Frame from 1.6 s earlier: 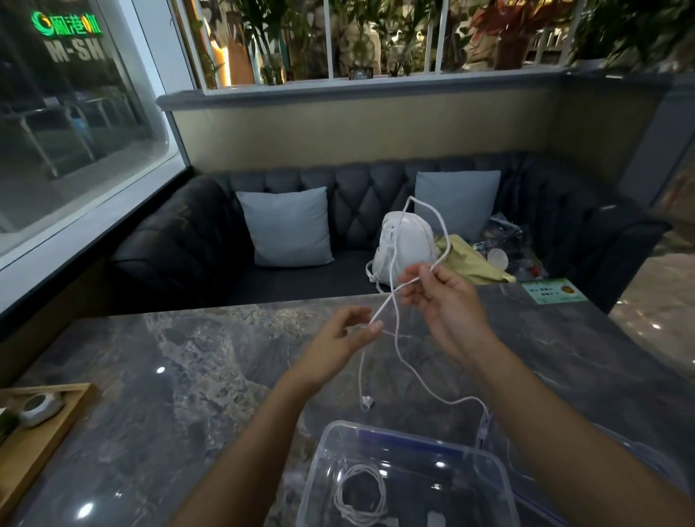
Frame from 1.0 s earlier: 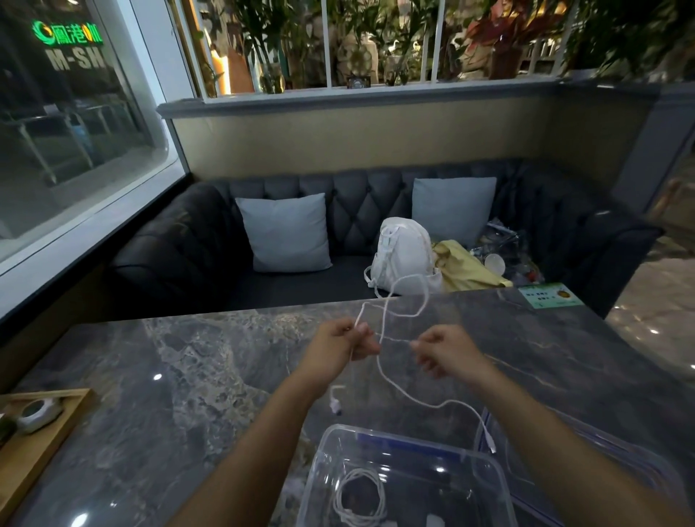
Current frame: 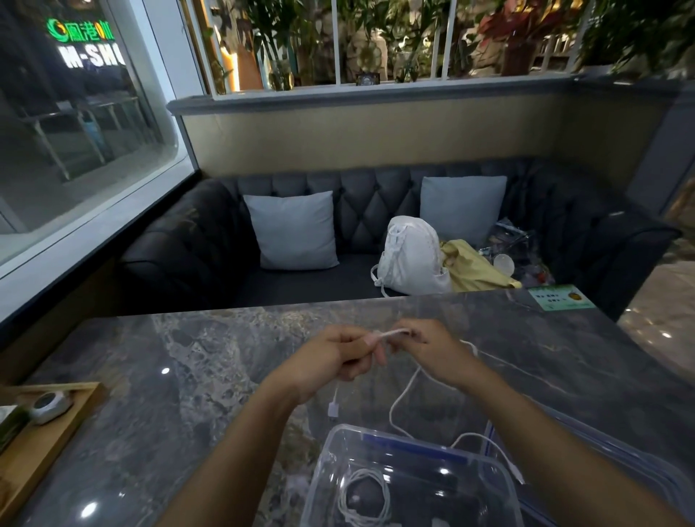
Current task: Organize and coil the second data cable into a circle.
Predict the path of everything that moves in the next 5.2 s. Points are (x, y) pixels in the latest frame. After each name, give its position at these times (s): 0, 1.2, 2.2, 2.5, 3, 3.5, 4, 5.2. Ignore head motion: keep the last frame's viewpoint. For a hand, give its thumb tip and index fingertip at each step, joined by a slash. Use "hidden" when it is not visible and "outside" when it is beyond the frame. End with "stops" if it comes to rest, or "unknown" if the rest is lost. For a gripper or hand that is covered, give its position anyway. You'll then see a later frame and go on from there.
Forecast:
white USB data cable: (407, 353) (389, 333) (399, 327) (390, 330) (387, 352) (371, 367) (377, 357) (377, 310)
left hand: (378, 335)/(383, 361) (286, 305)/(289, 305) (415, 333)/(429, 328) (389, 330)/(398, 326) (373, 358)/(384, 365) (375, 350)/(383, 356) (357, 323)/(361, 345) (312, 335)/(313, 340)
right hand: (387, 333)/(384, 343) (459, 364)/(456, 348) (414, 321)/(395, 328) (410, 329)/(405, 322) (451, 337)/(463, 347) (381, 364)/(370, 331) (382, 349)/(378, 306) (420, 306)/(415, 304)

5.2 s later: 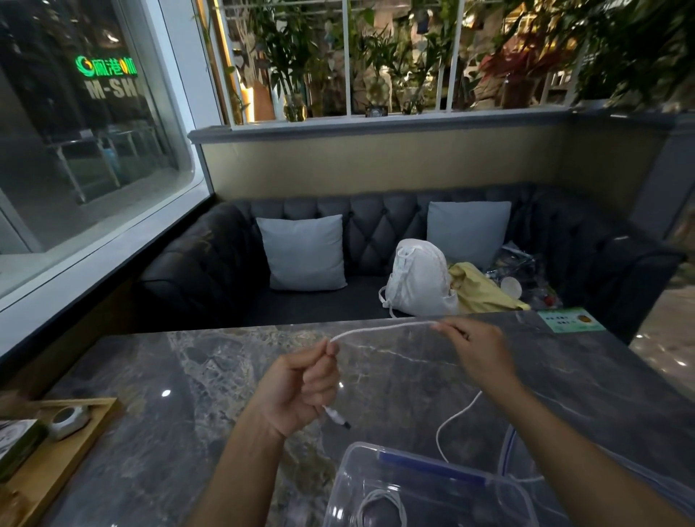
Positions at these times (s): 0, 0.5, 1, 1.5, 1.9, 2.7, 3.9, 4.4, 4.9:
white USB data cable: (396, 326) (402, 385) (405, 379) (422, 397) (412, 415) (395, 366) (376, 361) (392, 414) (419, 392)
left hand: (339, 347)/(339, 352) (326, 330)/(346, 329) (385, 368)/(397, 397) (401, 362)/(389, 393) (394, 384)/(407, 412) (366, 364)/(346, 367) (322, 346)/(326, 360) (348, 335)/(372, 353) (415, 351)/(444, 387)
right hand: (436, 324)/(431, 321) (441, 381)/(431, 383) (383, 378)/(387, 377) (397, 367)/(399, 381) (416, 384)/(415, 398) (451, 350)/(453, 341) (469, 321)/(472, 329) (442, 422)/(435, 424) (417, 375)/(428, 370)

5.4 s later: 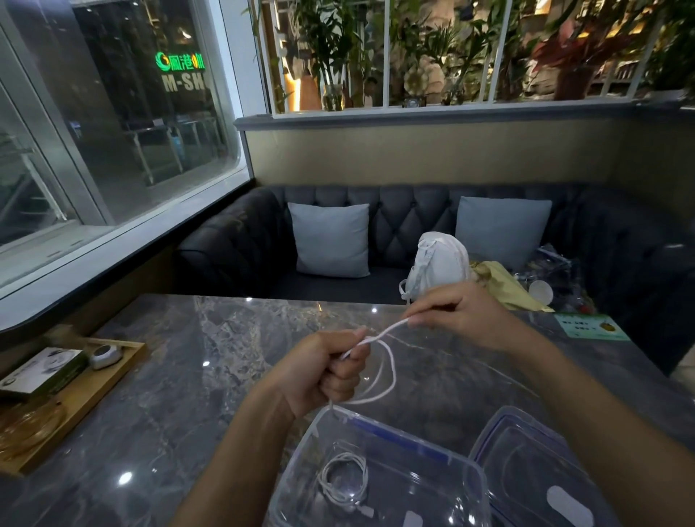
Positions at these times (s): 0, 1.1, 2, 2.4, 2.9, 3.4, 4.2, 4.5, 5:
white USB data cable: (371, 359) (339, 367) (363, 361) (366, 360) (373, 353) (396, 358) (379, 360) (396, 374) (396, 365)
left hand: (365, 330)/(354, 355) (339, 321)/(352, 341) (345, 312)/(343, 344) (352, 321)/(363, 340) (348, 324)/(359, 342) (377, 329)/(384, 345) (362, 326)/(373, 340) (383, 336)/(391, 351) (380, 326)/(391, 341)
right hand: (406, 323)/(399, 317) (346, 363)/(343, 359) (371, 339)/(359, 345) (378, 348)/(368, 364) (411, 333)/(407, 344) (388, 344)/(399, 335) (438, 335)/(436, 344) (425, 401)/(406, 385) (405, 364)/(399, 377)

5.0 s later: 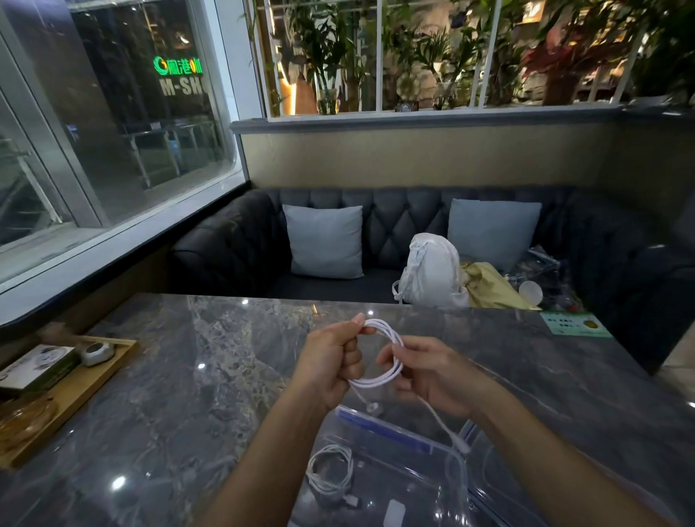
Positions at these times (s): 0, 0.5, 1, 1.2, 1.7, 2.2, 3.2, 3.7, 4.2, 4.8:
white USB data cable: (376, 354) (375, 357) (380, 374) (374, 369) (382, 368) (382, 384) (373, 361) (384, 378) (391, 387) (412, 393)
left hand: (362, 318)/(372, 332) (358, 324)/(365, 346) (365, 365)/(375, 371) (367, 362)/(346, 357) (367, 361)/(365, 343) (367, 382)/(360, 378) (356, 359)/(356, 389) (359, 377)/(370, 359) (370, 376)/(360, 369) (390, 375)/(399, 382)
right hand: (384, 353)/(378, 365) (389, 344)/(395, 366) (392, 353)/(405, 380) (387, 354)/(397, 376) (400, 356)/(404, 372) (392, 369)/(400, 389) (398, 370)/(396, 374) (405, 352)/(401, 365) (395, 387)/(397, 377) (401, 386)/(401, 372)

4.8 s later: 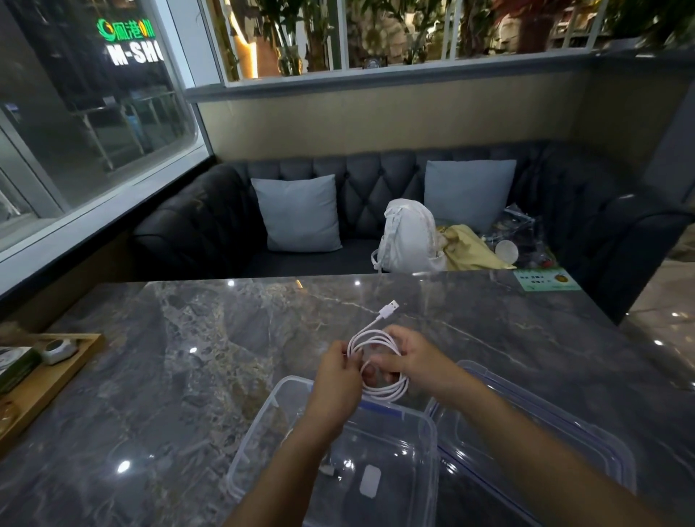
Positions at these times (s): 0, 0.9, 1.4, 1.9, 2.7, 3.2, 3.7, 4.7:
white USB data cable: (378, 364) (381, 357) (376, 363) (378, 367) (370, 355) (365, 356) (383, 390) (362, 403)
left hand: (357, 348)/(365, 355) (360, 347)/(369, 351) (356, 358)/(351, 365) (368, 367)/(378, 366) (349, 338)/(363, 344) (349, 329)/(359, 340) (369, 362)/(364, 372) (348, 372)/(353, 374)
right hand: (366, 358)/(366, 345) (392, 325)/(393, 333) (376, 333)/(377, 333) (382, 337)/(382, 343) (378, 326)/(376, 329) (379, 327)/(370, 326) (390, 376)/(384, 386) (371, 385)/(353, 378)

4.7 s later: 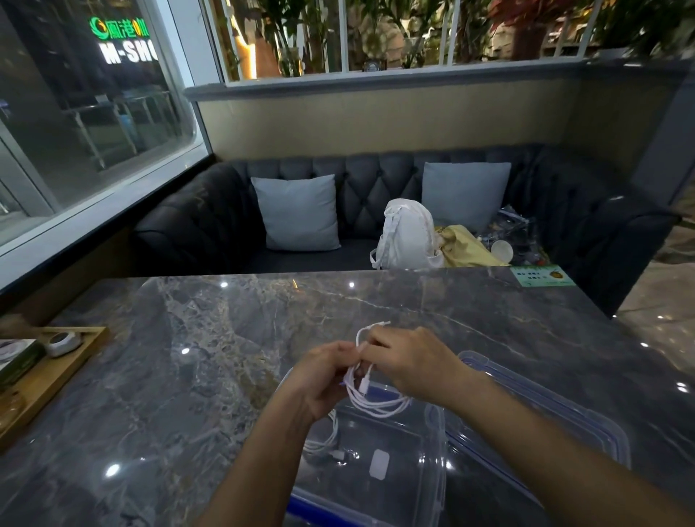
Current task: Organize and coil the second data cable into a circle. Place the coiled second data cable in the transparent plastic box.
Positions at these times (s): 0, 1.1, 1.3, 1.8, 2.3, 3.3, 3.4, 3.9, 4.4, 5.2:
white USB data cable: (376, 386) (368, 383) (368, 373) (373, 380) (358, 369) (367, 352) (366, 349) (353, 348) (355, 363) (377, 440)
left hand: (361, 357)/(366, 358) (374, 387)/(386, 376) (380, 368)/(374, 345) (373, 362)/(381, 365) (361, 351)/(367, 350) (355, 331)/(359, 326) (350, 331)/(347, 319) (345, 339)/(363, 338) (342, 369)/(338, 354) (365, 442)/(363, 426)
right hand: (383, 369)/(367, 361) (357, 352)/(366, 353) (359, 340)/(368, 339) (372, 355)/(377, 357) (362, 348)/(368, 353) (375, 329)/(369, 311) (378, 329)/(369, 314) (368, 351)/(375, 356) (367, 359)/(372, 377) (394, 442)/(390, 448)

